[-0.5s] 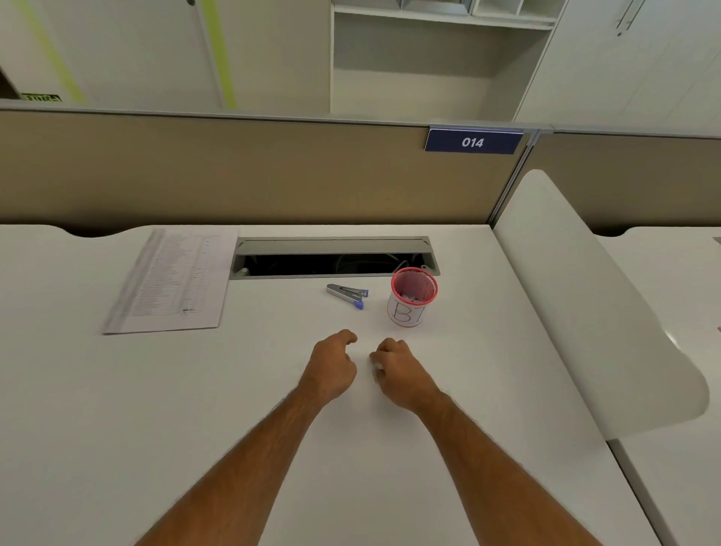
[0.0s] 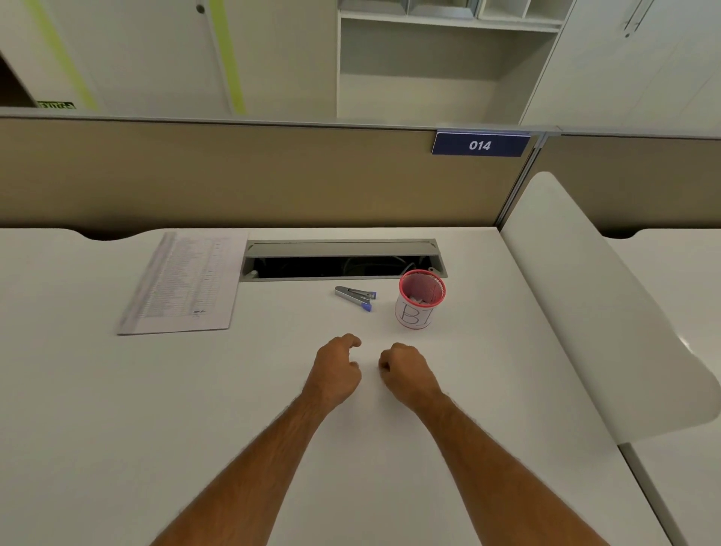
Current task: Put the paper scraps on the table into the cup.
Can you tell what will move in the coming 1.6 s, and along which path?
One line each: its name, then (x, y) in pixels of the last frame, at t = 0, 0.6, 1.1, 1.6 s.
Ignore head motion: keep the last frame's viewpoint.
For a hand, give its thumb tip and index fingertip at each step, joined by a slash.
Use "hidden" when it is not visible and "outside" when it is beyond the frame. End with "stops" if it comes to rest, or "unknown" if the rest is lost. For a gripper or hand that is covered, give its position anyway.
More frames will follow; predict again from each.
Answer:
small white paper scraps: hidden hidden (405, 343) (416, 296)
left hand: (353, 364)/(356, 340) (353, 358)/(354, 335) (353, 346)/(362, 328) (374, 326)/(378, 309)
right hand: (382, 363)/(382, 362) (379, 362)/(384, 353) (407, 345)/(402, 343) (420, 294)/(416, 289)

